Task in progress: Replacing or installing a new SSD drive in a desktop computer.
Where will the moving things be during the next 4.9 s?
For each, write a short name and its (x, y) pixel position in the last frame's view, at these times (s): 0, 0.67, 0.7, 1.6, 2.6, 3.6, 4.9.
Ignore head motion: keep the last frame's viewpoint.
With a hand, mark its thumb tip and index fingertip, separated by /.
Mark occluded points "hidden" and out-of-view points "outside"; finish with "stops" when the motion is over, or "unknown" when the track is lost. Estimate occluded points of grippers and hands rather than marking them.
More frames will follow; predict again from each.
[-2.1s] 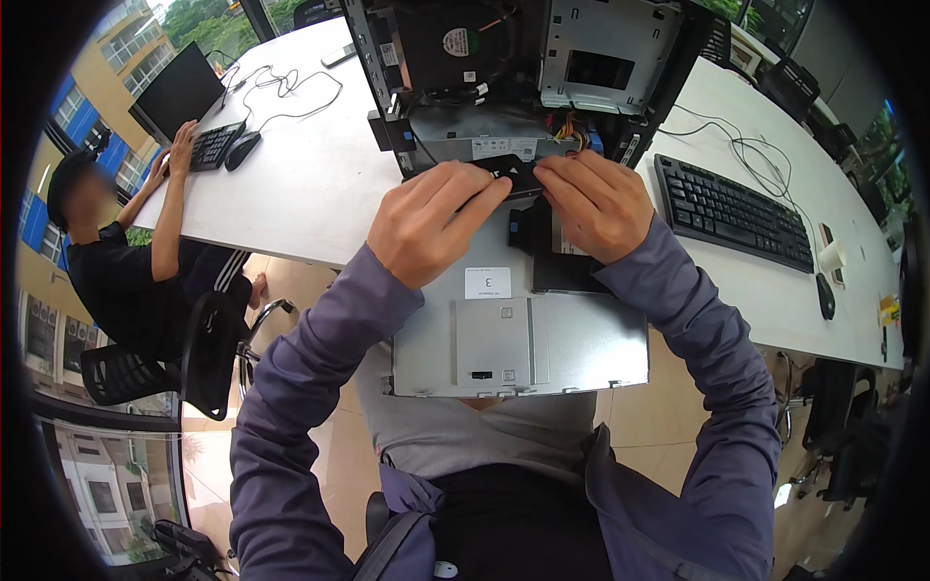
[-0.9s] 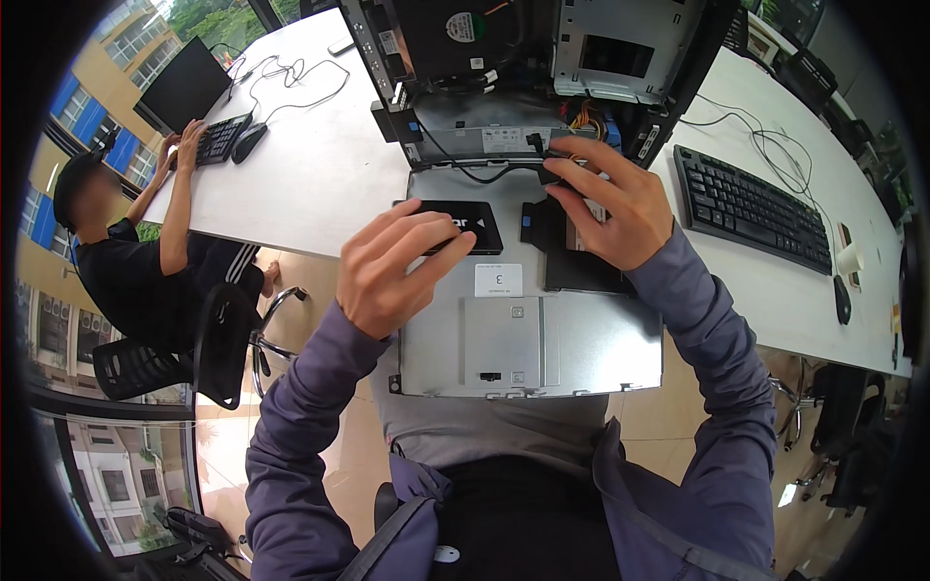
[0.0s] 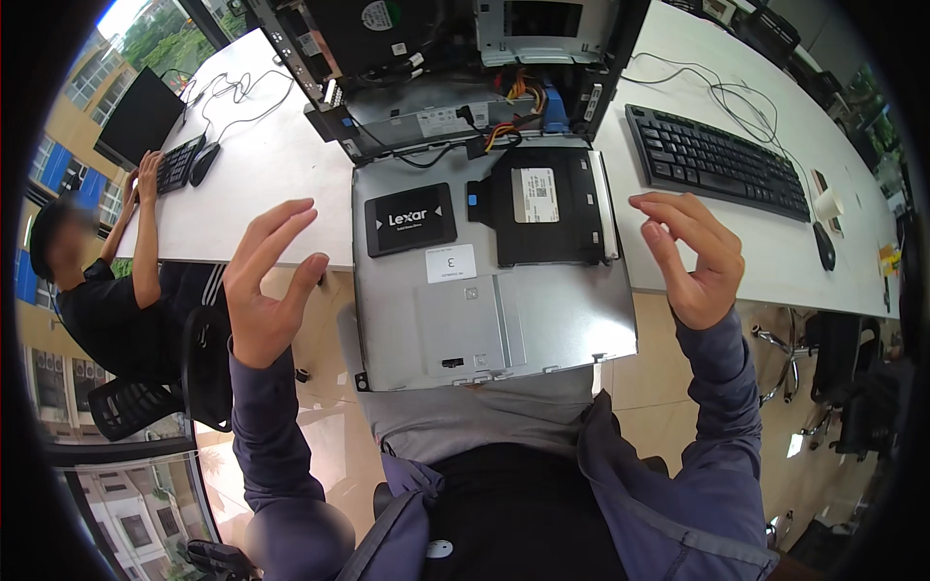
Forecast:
black Lexar SSD: (410, 219) (410, 219) (410, 219) (407, 217) (406, 211) (418, 175) (415, 169)
multicolored SATA power cable: (494, 137) (494, 137) (494, 137) (494, 137) (500, 142) (498, 138) (492, 157)
left hand: (324, 257)/(311, 212) (387, 262)/(385, 214) (386, 261)/(385, 212) (401, 255)/(395, 188) (410, 246)/(395, 181) (429, 207)/(402, 142) (425, 202)/(395, 134)
right hand: (649, 230)/(647, 206) (590, 274)/(592, 249) (578, 277)/(580, 251) (560, 254)/(561, 235) (507, 155)/(499, 123) (510, 154)/(500, 127) (497, 178)/(490, 150)

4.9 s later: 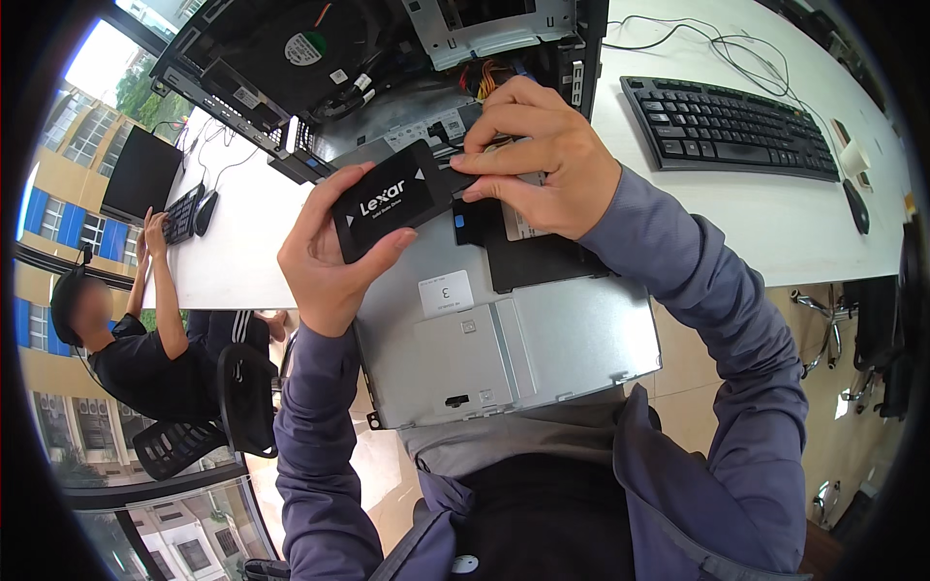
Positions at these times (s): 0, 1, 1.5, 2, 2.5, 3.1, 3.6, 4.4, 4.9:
black Lexar SSD: (389, 199) (408, 200) (390, 210) (380, 206) (377, 191) (383, 189) (383, 190) (390, 189) (378, 136)
black SATA data cable: (441, 134) (441, 134) (441, 134) (432, 145) (437, 154) (442, 158) (440, 161) (447, 154) (444, 154)
left hand: (406, 233)/(360, 166) (385, 222)/(385, 188) (405, 242)/(375, 188) (408, 243)/(359, 180) (365, 207)/(347, 167) (362, 199)/(358, 167) (363, 198)/(359, 165) (373, 196)/(372, 167) (347, 168)/(381, 166)
right hand: (478, 193)/(462, 164) (471, 191)/(465, 174) (476, 149)/(467, 126) (452, 143)/(444, 125) (451, 155)/(432, 143) (454, 150)/(434, 144) (452, 158)/(436, 149) (456, 154)/(454, 135) (445, 145)/(423, 117)

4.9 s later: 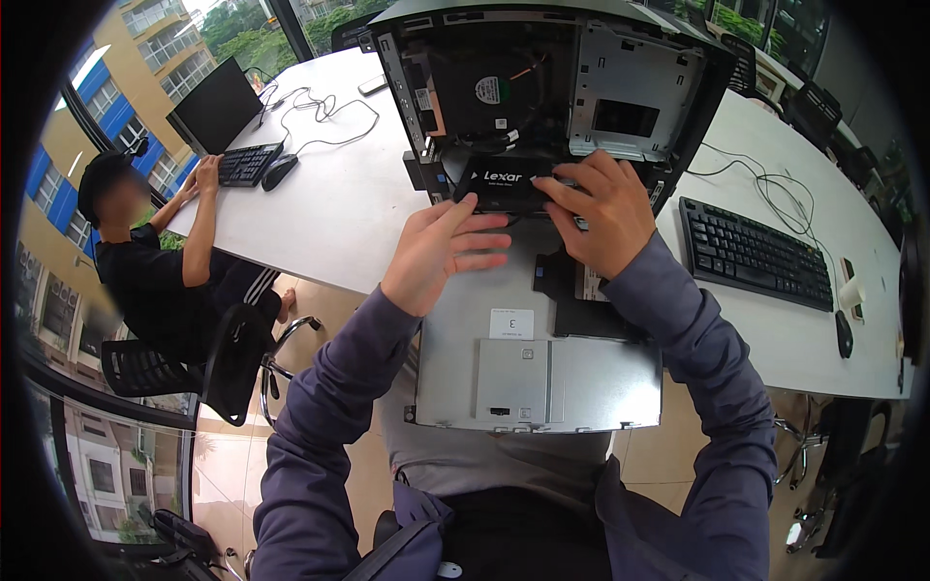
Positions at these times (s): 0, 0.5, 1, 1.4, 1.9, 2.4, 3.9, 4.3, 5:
black Lexar SSD: (504, 182) (497, 158) (491, 169) (496, 173) (506, 183) stops
slim black optical drive: (593, 293) (593, 293) (593, 293) (593, 293) (594, 285) (658, 130) (638, 105) (637, 120) (637, 120)
computer side panel: (536, 328) (536, 328) (536, 328) (536, 328) (536, 328) (536, 328) (536, 328) (536, 328) (551, 283)
black SATA data cable: (535, 216) (516, 216) stops
left hand: (472, 196)/(490, 205) (458, 219)/(462, 217) (487, 209)/(494, 185) (493, 214)/(501, 192) (532, 228)/(541, 205) (554, 116)/outside (571, 117)/(584, 5) (438, 437)/(449, 348) (413, 346)/(392, 285)
right hand: (550, 210)/(544, 182) (536, 188)/(524, 161) (516, 202)/(510, 164) (616, 339)/(627, 237) (622, 344)/(626, 239) (678, 208)/(706, 103) (707, 138)/(699, 106) (645, 424)/(649, 386) (732, 307)/(735, 294)

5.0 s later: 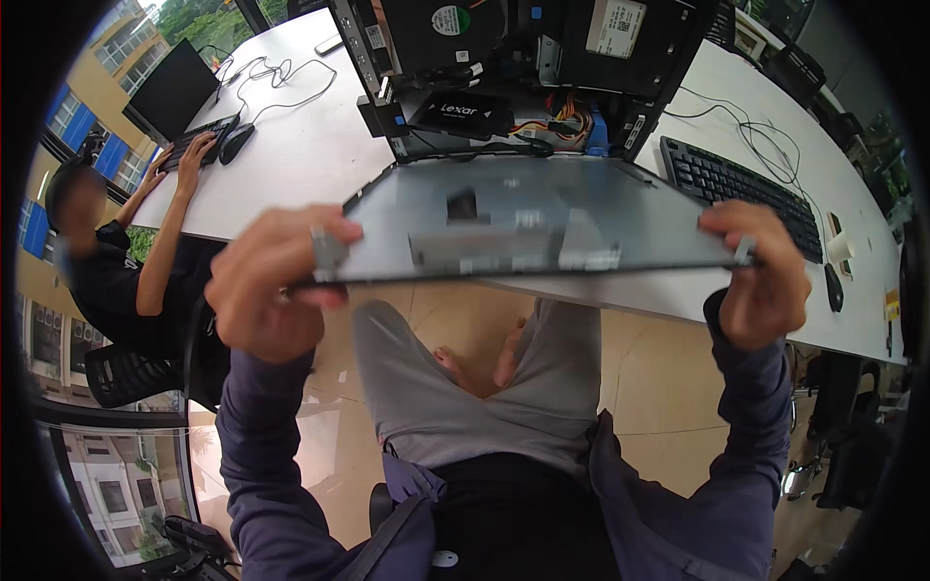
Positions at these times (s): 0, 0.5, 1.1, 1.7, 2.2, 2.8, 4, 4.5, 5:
computer side panel: (523, 218) (515, 101) (509, 59) (512, 60) (509, 56) (484, 85) hidden hidden hidden
black desktop computer case: (516, 51) (516, 51) (516, 51) (516, 51) (509, 31) (490, 65) (331, 86) (313, 98) (299, 120)
black power cord: hidden hidden hidden hidden hidden hidden (463, 39) (463, 39) (439, 61)
left hand: (360, 304)/(333, 235) (317, 68)/(294, 78) outside outside outside (365, 31)/(309, 40) (380, 239)/(217, 181) (360, 205)/(221, 185) (305, 257)/(264, 211)
right hand: (735, 242)/(739, 228) (735, 83)/(734, 76) outside outside outside (595, 128)/(669, 56) (570, 127)/(568, 128) (577, 45)/(578, 49) (440, 71)/(422, 70)

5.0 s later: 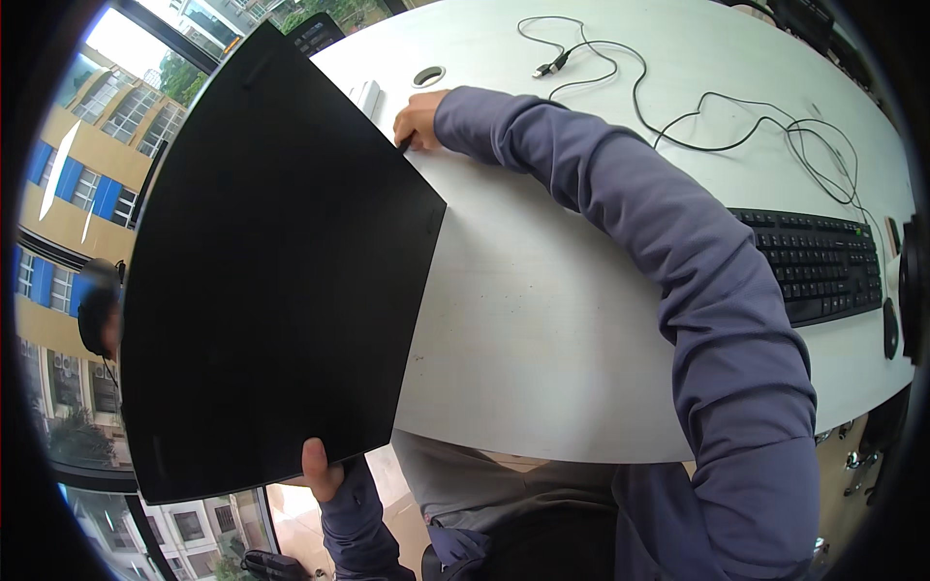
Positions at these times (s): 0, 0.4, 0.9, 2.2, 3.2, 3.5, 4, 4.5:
black desktop computer case: (276, 269) (239, 273) (228, 242) (265, 235) (240, 237) (241, 234) (242, 230) (243, 225)
black power cord: (405, 144) (422, 129) (440, 150) (444, 133) stops
black USB cable: (581, 83) (581, 83) (581, 83) (603, 135) (372, 70) (364, 65) (354, 100) (354, 100)
left hand: (312, 448)/(267, 402) (247, 431)/(220, 388) (213, 386)/(203, 330) (239, 418)/(220, 369) (213, 391)/(205, 330) unknown
right hand: (417, 144)/(397, 147) (428, 128)/(419, 120) (452, 165)/(447, 164) (553, 29)/(547, 28) (395, 57)/(389, 54) (394, 53)/(385, 61) (386, 87)/(377, 92) (380, 85)/(362, 90)

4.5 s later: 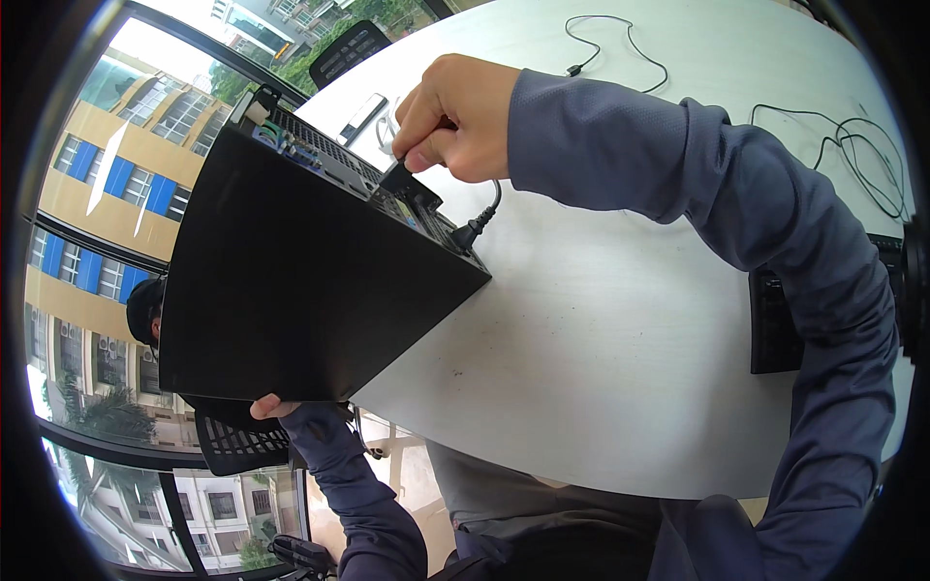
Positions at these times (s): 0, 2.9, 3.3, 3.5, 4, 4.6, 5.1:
black desktop computer case: (302, 261) hidden (306, 264) (305, 263) (309, 259) (302, 294) (309, 445)
black USB cable: (395, 174) (648, 305) stops
black USB cable: (632, 36) (605, 103) (619, 104) (616, 94) hidden hidden hidden
right hand: (420, 158)/(403, 160) (407, 182)/(402, 183) (403, 187)/(399, 183) (427, 189)/(414, 180) (428, 184)/(414, 172) (440, 144)/(421, 129) (513, 216)/(483, 145)

